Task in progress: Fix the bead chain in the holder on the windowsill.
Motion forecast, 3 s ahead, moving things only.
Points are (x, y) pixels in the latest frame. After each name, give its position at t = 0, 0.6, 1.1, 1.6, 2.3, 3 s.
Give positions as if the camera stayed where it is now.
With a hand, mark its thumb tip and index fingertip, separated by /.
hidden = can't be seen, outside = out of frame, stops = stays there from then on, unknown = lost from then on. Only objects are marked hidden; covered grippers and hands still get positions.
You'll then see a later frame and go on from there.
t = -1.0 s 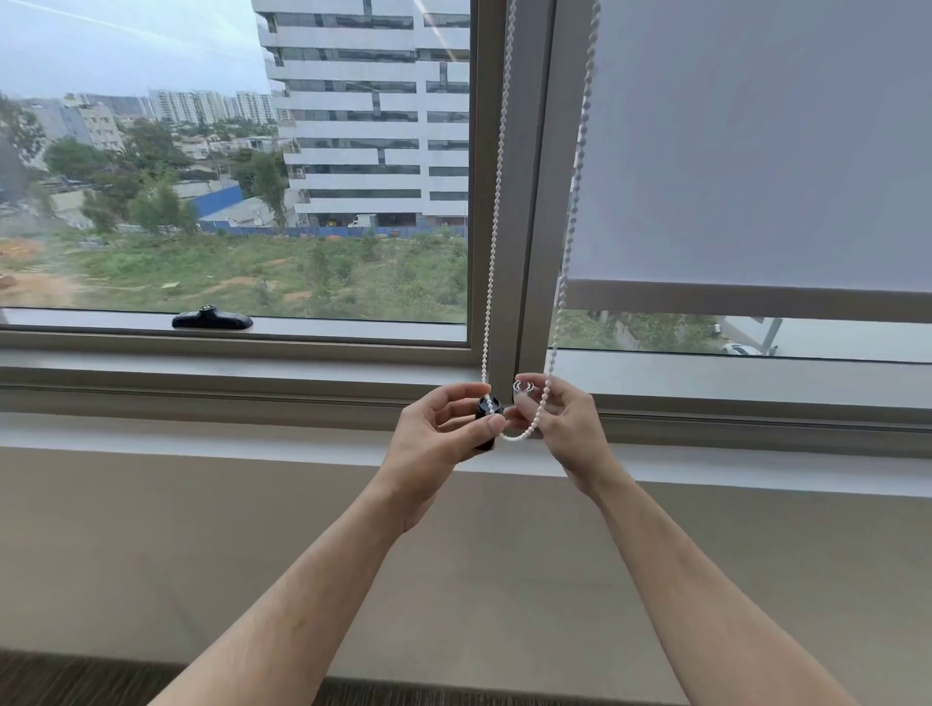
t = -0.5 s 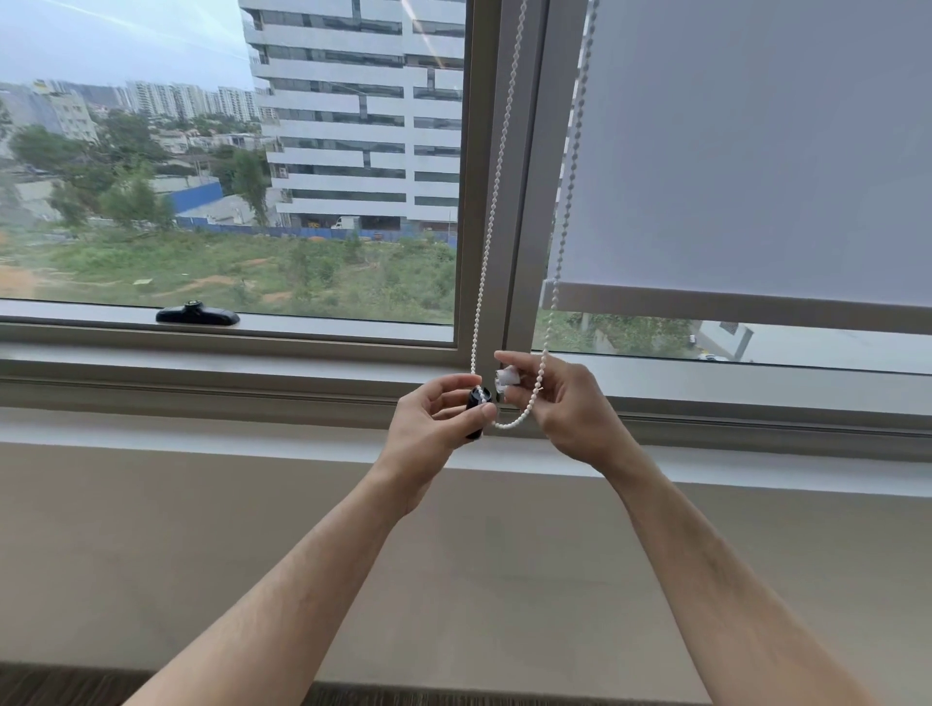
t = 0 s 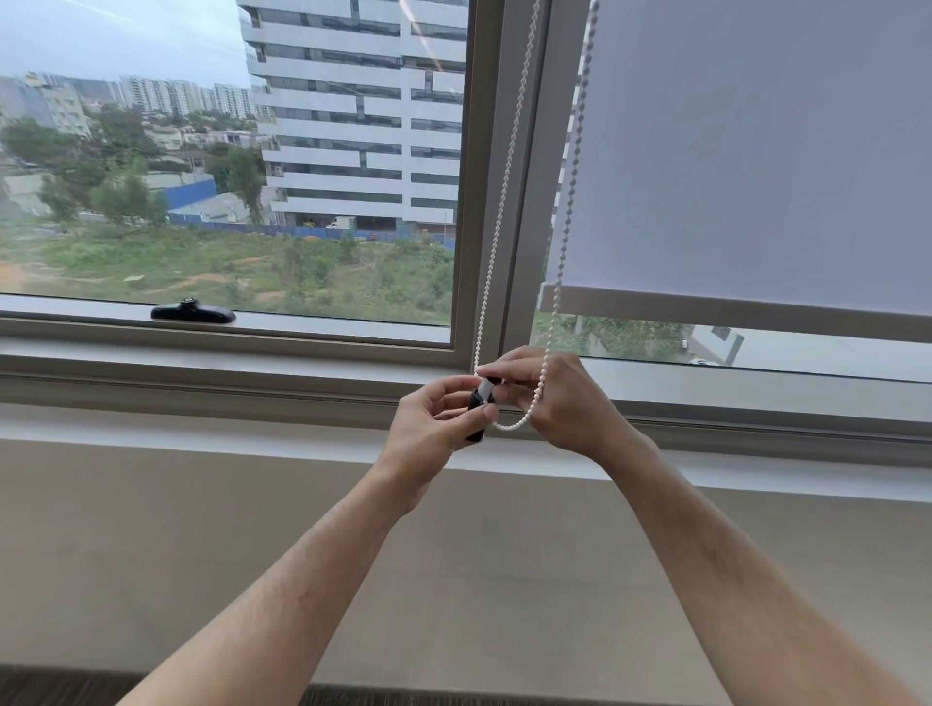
white bead chain: (511, 426) (506, 424) (510, 422) (507, 422) (500, 420) (484, 423)
black chain holder: (478, 413) (471, 412) (471, 424) (470, 426) (469, 428) (476, 470)
small clear plastic holder insert: (488, 387) (476, 383) (476, 392) (478, 393) (473, 392) (483, 436)
left hand: (496, 412)/(489, 388) (492, 407)/(487, 383) (476, 418)/(480, 390) (480, 428)/(479, 397) (483, 427)/(478, 404) (487, 463)/(481, 448)
right hand: (496, 388)/(482, 372) (483, 383)/(469, 366) (480, 392)/(469, 379) (480, 392)/(472, 385) (477, 388)/(491, 359) (474, 464)/(476, 424)

